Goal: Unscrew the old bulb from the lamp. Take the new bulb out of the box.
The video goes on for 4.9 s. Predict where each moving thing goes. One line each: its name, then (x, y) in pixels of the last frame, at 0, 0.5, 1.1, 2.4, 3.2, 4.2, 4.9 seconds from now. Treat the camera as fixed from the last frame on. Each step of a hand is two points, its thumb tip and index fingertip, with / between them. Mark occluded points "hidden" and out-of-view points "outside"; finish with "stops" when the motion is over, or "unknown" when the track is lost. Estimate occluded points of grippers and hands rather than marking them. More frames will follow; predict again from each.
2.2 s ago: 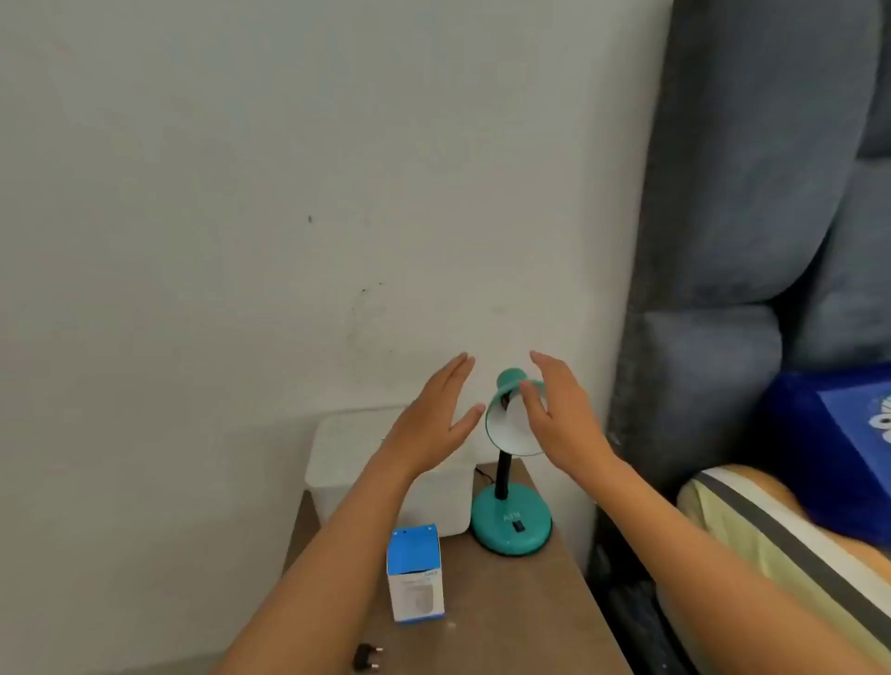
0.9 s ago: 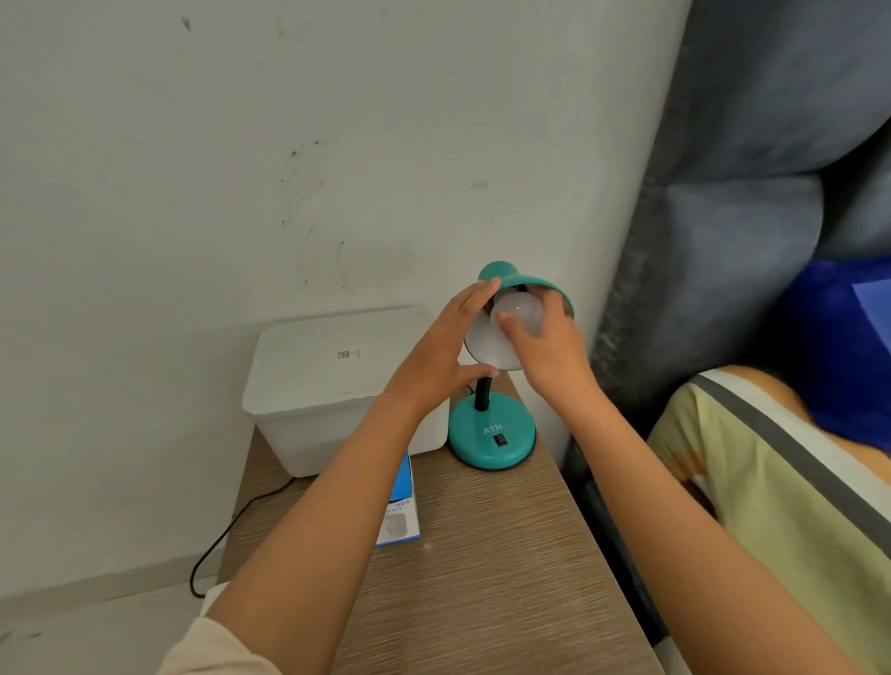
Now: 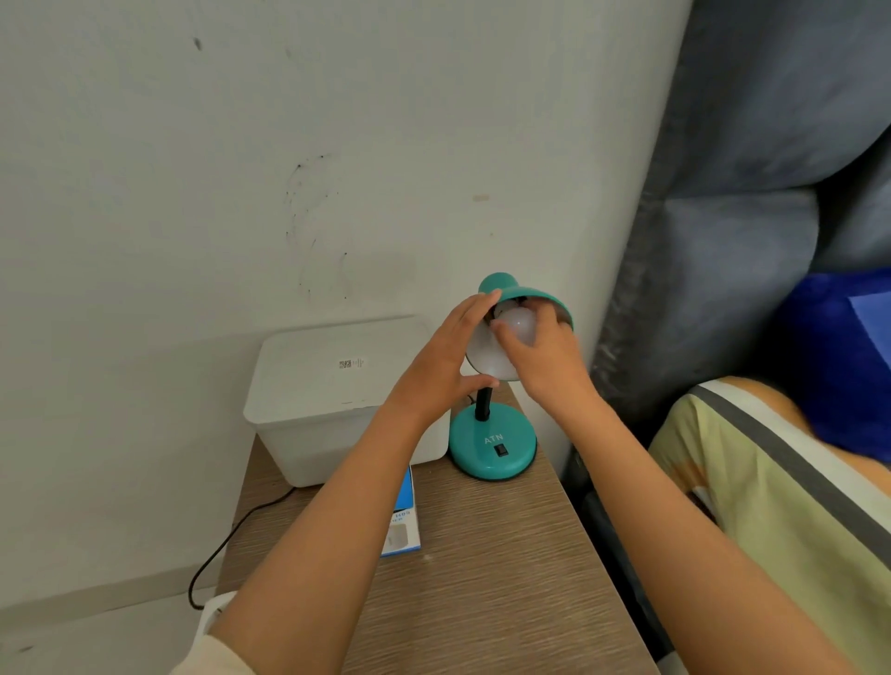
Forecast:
white light bulb: (515, 327) (515, 334) (522, 328) (458, 504) (429, 534) stops
blue and white bulb carton: (404, 516) (404, 516) (404, 516) (380, 507) (376, 517) (363, 543) (371, 547)
left hand: (497, 382)/(494, 292) (500, 383)/(499, 293) (500, 379)/(499, 290) (404, 505)/(350, 460) (409, 531)/(373, 472) (401, 555)/(342, 472) (403, 553)/(341, 475)
right hand: (498, 314)/(520, 293) (497, 339)/(521, 297) (501, 319)/(530, 298) (436, 510)/(462, 483) (383, 508)/(369, 476) (391, 427)/(386, 418) (360, 522)/(354, 503)

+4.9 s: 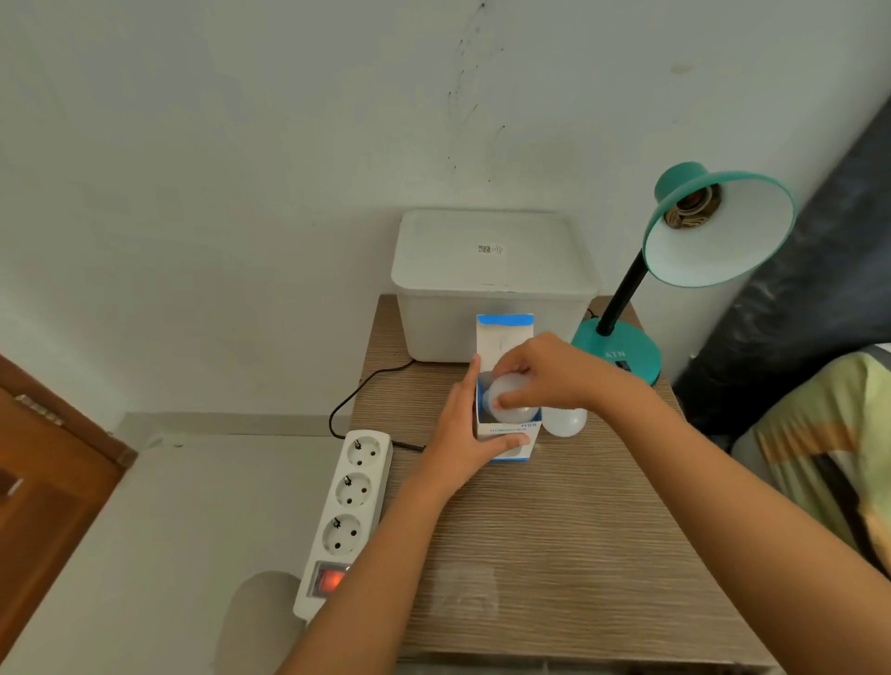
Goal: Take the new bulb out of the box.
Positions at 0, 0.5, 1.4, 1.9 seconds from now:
white light bulb: (510, 398) (524, 392) (566, 359) (567, 388)
left hand: (526, 433)/(472, 353) (528, 435)/(472, 353) (522, 452)/(474, 368) (533, 448)/(498, 366)
right hand: (496, 395)/(487, 379) (502, 415)/(513, 373) (538, 353)/(547, 338) (542, 391)/(561, 357)

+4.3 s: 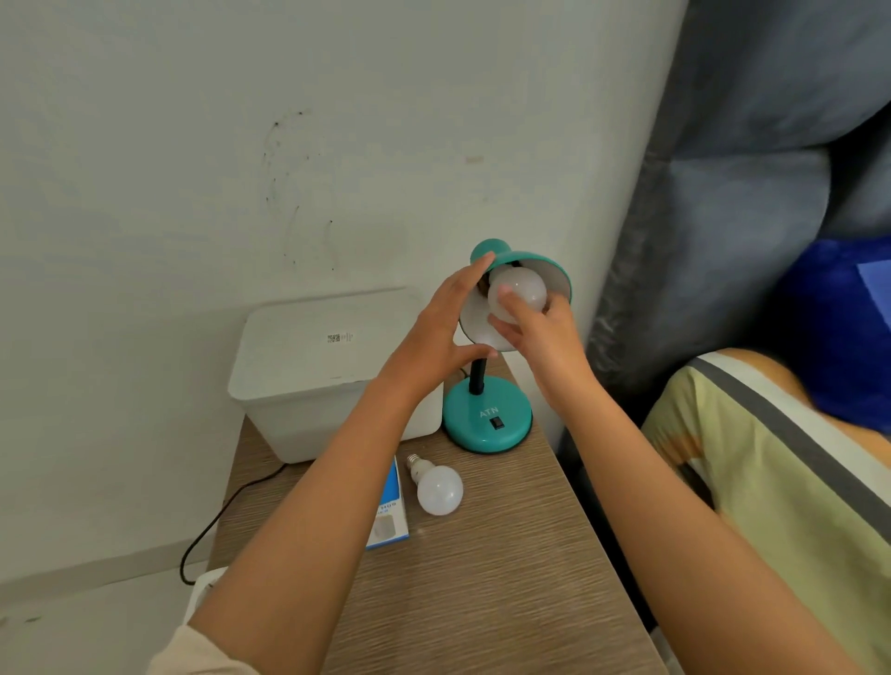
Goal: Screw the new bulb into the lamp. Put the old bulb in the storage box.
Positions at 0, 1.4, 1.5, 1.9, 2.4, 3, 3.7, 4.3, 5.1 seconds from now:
white storage box lid: (338, 341) (338, 341) (338, 341) (338, 341) (338, 341) (338, 341) (338, 341) (338, 335) (319, 307)
left hand: (499, 351)/(488, 256) (497, 353)/(487, 256) (498, 352)/(486, 256) (496, 355)/(485, 257) (498, 351)/(486, 254) (500, 350)/(487, 253) (398, 380)/(372, 321) (282, 386)/(255, 356) (249, 339)/(214, 313)
right hand: (502, 284)/(518, 281) (499, 292)/(526, 286) (501, 289)/(524, 289) (504, 279)/(519, 296) (504, 278)/(513, 296) (491, 289)/(526, 269) (447, 411)/(473, 358) (385, 371)/(421, 339) (357, 332)/(417, 288)

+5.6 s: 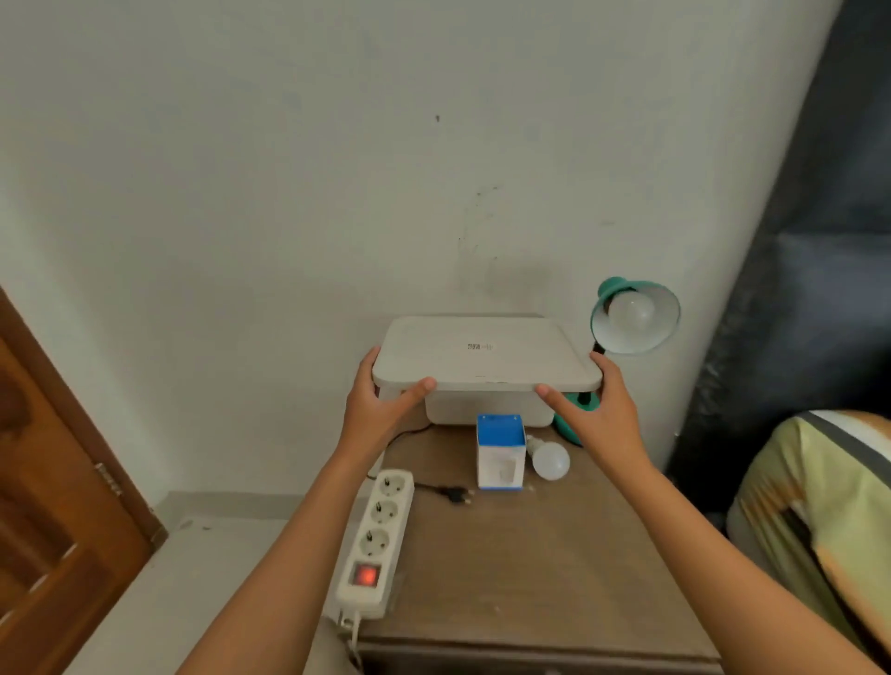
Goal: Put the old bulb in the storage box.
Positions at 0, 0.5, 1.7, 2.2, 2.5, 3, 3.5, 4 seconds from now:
white light bulb: (548, 458) (548, 458) (548, 458) (544, 455) (552, 428) (503, 332) stops
white storage box lid: (483, 351) (541, 573) (543, 578) (546, 571) stops
left hand: (433, 380)/(403, 345) (492, 650)/(437, 565) (476, 521)/(444, 485) (465, 361)/(416, 344) (468, 366)/(417, 345) (469, 363)/(426, 343) (466, 365)/(420, 343) (462, 366)/(419, 345)
right hand: (538, 387)/(584, 348) (613, 672)/(658, 594) (595, 559)/(624, 517) (536, 457)/(550, 437) (539, 436)/(551, 414) (494, 347)/(497, 324) (502, 347)/(508, 327) (509, 343)/(509, 326)

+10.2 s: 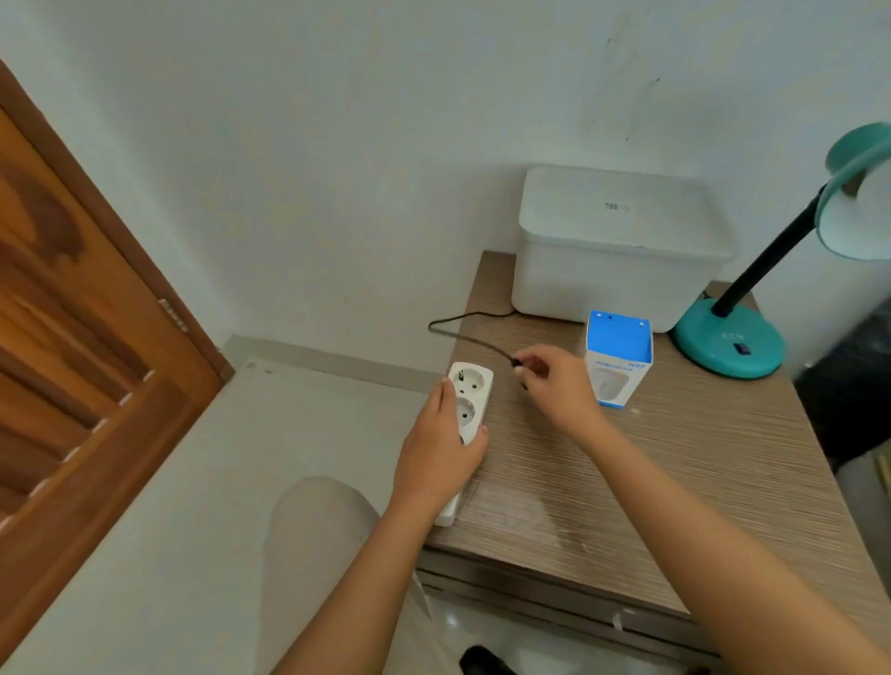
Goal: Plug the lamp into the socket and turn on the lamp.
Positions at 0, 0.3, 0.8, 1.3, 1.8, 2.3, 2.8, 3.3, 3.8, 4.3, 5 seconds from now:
black lamp plug with cord: (521, 370) (471, 365) (464, 381) (463, 382) (458, 384) stops
left hand: (483, 420)/(452, 372) (484, 420)/(454, 373) (485, 424)/(452, 372) (485, 425)/(453, 376) (530, 392)/(514, 350) (753, 365)/(724, 327) (743, 348)/(704, 312) (741, 351)/(703, 315) (731, 352)/(704, 315) stops
right hand: (518, 367)/(513, 358) (474, 355)/(480, 344) (463, 376)/(467, 368) (465, 375)/(467, 374) (561, 448)/(554, 434) (786, 383)/(787, 358) (741, 330)/(770, 303) (738, 333)/(764, 311) stops

